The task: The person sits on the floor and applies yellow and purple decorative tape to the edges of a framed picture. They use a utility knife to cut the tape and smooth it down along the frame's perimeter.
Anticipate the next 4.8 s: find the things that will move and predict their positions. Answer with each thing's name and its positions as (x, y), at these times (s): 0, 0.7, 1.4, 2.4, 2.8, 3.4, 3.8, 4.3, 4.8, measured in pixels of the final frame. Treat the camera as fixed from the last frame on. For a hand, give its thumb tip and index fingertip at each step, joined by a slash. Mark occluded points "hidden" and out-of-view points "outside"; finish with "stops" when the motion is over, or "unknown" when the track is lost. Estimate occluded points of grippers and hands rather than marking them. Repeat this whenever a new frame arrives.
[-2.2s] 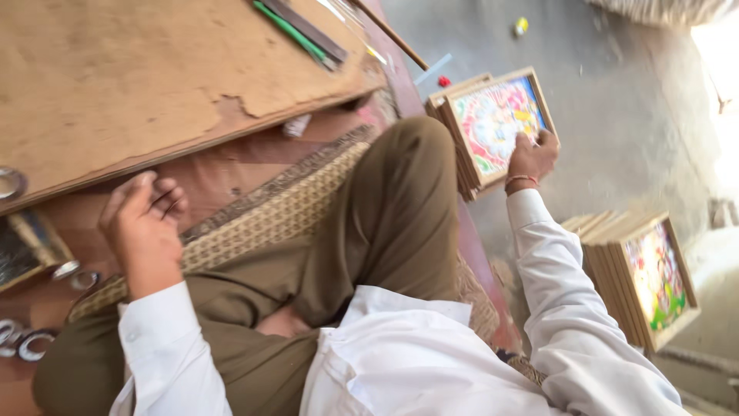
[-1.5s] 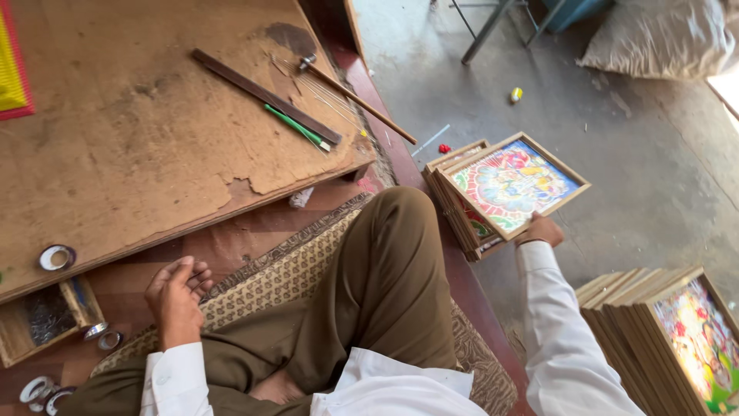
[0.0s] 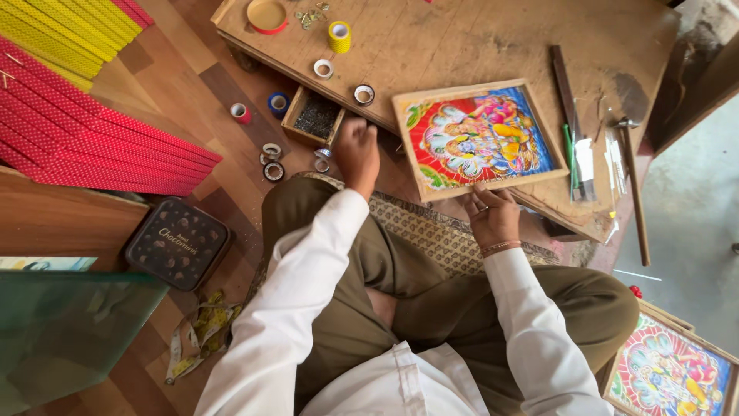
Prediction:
wooden framed deity picture: (479, 139) (451, 126) (451, 126) (451, 126) (451, 126) (451, 126) (451, 126) (452, 139) (450, 137)
clear glass pane: hidden hidden hidden outside outside (382, 140) (473, 126) (457, 138) (457, 135)
left hand: (377, 123)/(368, 121) (352, 87)/(351, 64) (159, 219)/(130, 206) outside outside (226, 61)/(220, 58) (400, 139)/(377, 101) (401, 190)/(400, 159) (400, 188)/(398, 160)
right hand: (481, 186)/(481, 175) (450, 184)/(439, 187) (427, 203)/(429, 196) (430, 205)/(432, 197) (428, 205)/(430, 199) (513, 190)/(481, 170) (562, 164)/(559, 149) (537, 175)/(537, 164) (515, 194)/(527, 171)

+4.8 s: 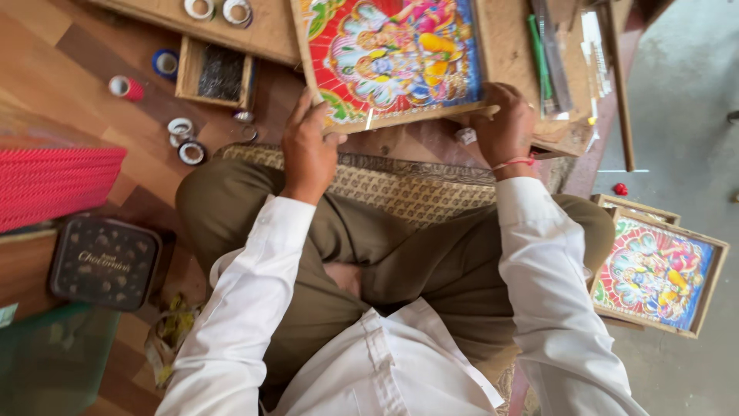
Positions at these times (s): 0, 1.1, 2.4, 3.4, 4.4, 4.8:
wooden framed deity picture: (393, 55) (392, 52) (394, 60) (386, 63) (391, 44) (394, 38)
clear glass pane: (393, 55) (391, 53) (390, 49) (387, 58) (392, 45) (393, 39)
left hand: (339, 138)/(327, 104) (339, 133)/(327, 104) (308, 60)/outside (305, 67)/(302, 1) (330, 128)/(325, 101) (333, 119)/(324, 96)
right hand: (474, 115)/(485, 83) (468, 111)/(484, 82) (425, 12)/outside (405, 59)/(470, 22) (478, 96)/(484, 81) (486, 84)/(491, 74)

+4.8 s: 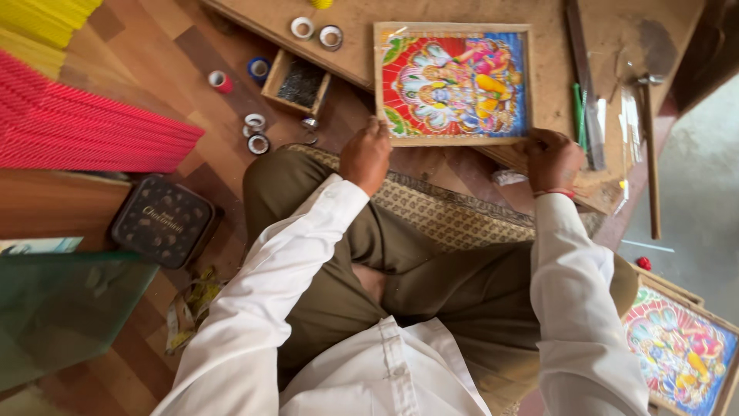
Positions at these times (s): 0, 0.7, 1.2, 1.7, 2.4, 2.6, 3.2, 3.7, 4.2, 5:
yellow dotted tape roll: (322, 3) outside (391, 20) (456, 153) (442, 169) (437, 175) (351, 159) (356, 155) (356, 154) (360, 150)
left hand: (384, 143)/(382, 122) (331, 17)/outside (380, 36)/(378, 14) (439, 164)/(443, 147) (443, 187)/(433, 174) (445, 191)/(431, 185) (381, 168)/(348, 168) (375, 153)/(364, 152) stops
right hand: (528, 139)/(533, 131) (524, 132)/(540, 121) (488, 133)/(498, 112) (461, 164)/(459, 140) (456, 169)/(456, 167) (448, 173)/(449, 173) (532, 152)/(537, 158) (534, 150)/(538, 160) (536, 152)/(538, 159) (543, 146)/(544, 155)

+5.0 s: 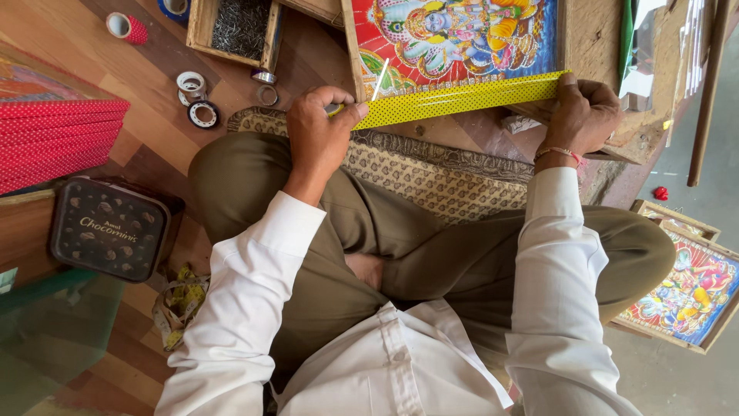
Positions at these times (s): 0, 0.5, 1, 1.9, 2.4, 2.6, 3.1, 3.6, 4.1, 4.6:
wooden framed deity picture: (457, 25) (457, 25) (457, 25) (457, 25) (457, 25) (457, 25) (457, 25) (457, 25) (456, 24) (486, 61)
clear glass pane: (457, 25) (457, 25) (457, 25) (457, 25) (457, 25) (457, 25) (457, 25) (457, 25) (456, 24) (486, 61)
yellow dotted tape roll: (337, 113) (342, 117) (341, 116) (340, 117) (364, 120) (364, 120) (364, 120) (364, 120) (364, 120) (417, 178)
left hand: (363, 107)/(348, 104) (362, 105)/(353, 102) (363, 102)/(358, 101) (360, 101)/(354, 97) (372, 100)/(358, 46) (403, 106)/(387, 55) (397, 111)/(388, 59) (371, 112)/(388, 64) (362, 45)/(361, 39) (399, 105)/(397, 99)
right hand: (570, 75)/(570, 86) (567, 75)/(583, 81) (461, 110)/(488, 74) (488, 108)/(555, 66) (526, 75)/(557, 31) (524, 81)/(552, 32) (526, 88)/(554, 38) (563, 68)/(551, 39) (520, 93)/(534, 84) (494, 101)/(496, 80)

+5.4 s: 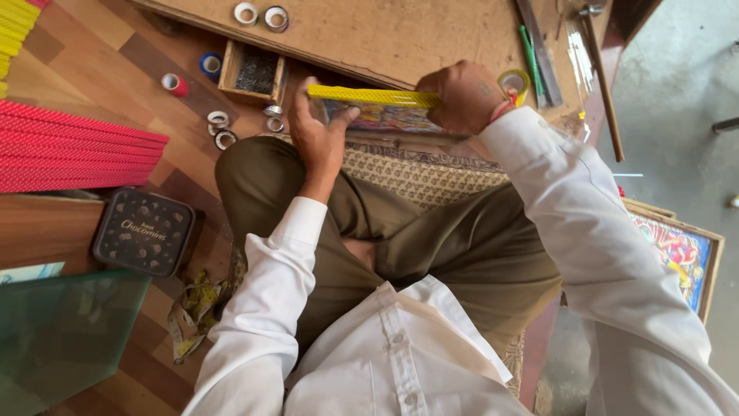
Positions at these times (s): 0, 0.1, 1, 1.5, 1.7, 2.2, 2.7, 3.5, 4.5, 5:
wooden framed deity picture: (393, 113) (393, 115) (395, 124) (402, 131) (405, 130) (406, 128) (401, 124) (411, 130) (391, 130) (391, 129)
clear glass pane: (393, 113) (393, 115) (395, 124) (402, 131) (405, 130) (406, 128) (401, 124) (411, 130) (391, 130) (391, 129)
yellow dotted tape roll: (514, 84) (508, 93) (504, 106) (504, 105) (505, 105) (506, 103) (524, 110) (522, 125) (513, 127) (506, 132)
left hand: (354, 112)/(310, 82) (350, 109)/(324, 85) (332, 83)/(329, 94) (333, 91)/(329, 92) (325, 86)/(324, 82) (382, 124)/(391, 90) (436, 143)/(459, 109) (483, 112)/(468, 108) (476, 92)/(472, 89) (497, 134)/(493, 122)
right hand: (434, 113)/(416, 92) (433, 116)/(417, 96) (415, 97)/(423, 96) (371, 114)/(370, 97) (373, 119)/(375, 105) (495, 90)/(530, 63) (518, 108)/(517, 94) (519, 119)/(519, 109) (494, 110)/(495, 101) (524, 115)/(501, 110)

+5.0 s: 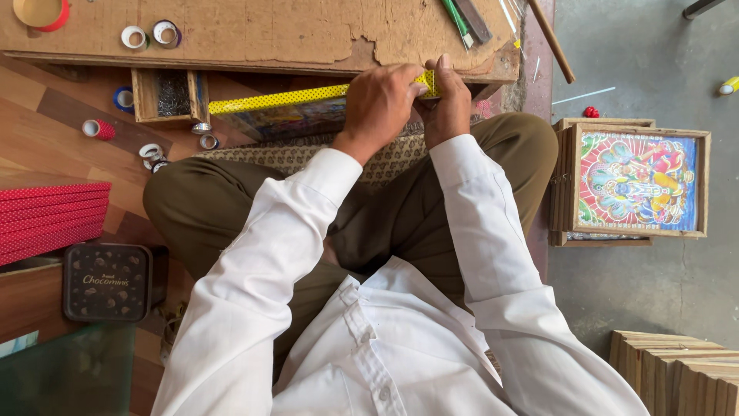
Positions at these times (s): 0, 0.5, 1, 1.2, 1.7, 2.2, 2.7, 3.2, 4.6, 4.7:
wooden framed deity picture: (323, 112) (325, 106) (328, 103) (317, 101) (293, 16) (298, 16) (310, 41) (308, 38) (313, 56) (313, 56)
clear glass pane: (323, 112) (325, 106) (328, 103) (317, 101) (293, 16) (298, 16) (310, 41) (308, 38) (313, 56) (313, 56)
yellow dotted tape roll: (432, 83) (437, 76) (438, 70) (428, 78) (403, 98) (382, 115) (375, 114) (366, 113) (243, 115) (242, 114)
left hand: (423, 88)/(416, 76) (411, 81)/(401, 78) (232, 102)/(226, 89) (225, 100)/(220, 86) (275, 99)/(270, 98) (266, 73)/(274, 81) (284, 88)/(268, 78) (369, 140)/(368, 117) (259, 109)/(250, 106) (260, 108)/(252, 107)
right hand: (450, 60)/(430, 60) (426, 64)/(447, 47) (424, 57)/(444, 39) (376, 75)/(389, 40) outside (384, 66)/(372, 73) (390, 64)/(374, 67) (376, 72)/(372, 76) (384, 97)/(386, 92) (385, 96)/(387, 93)

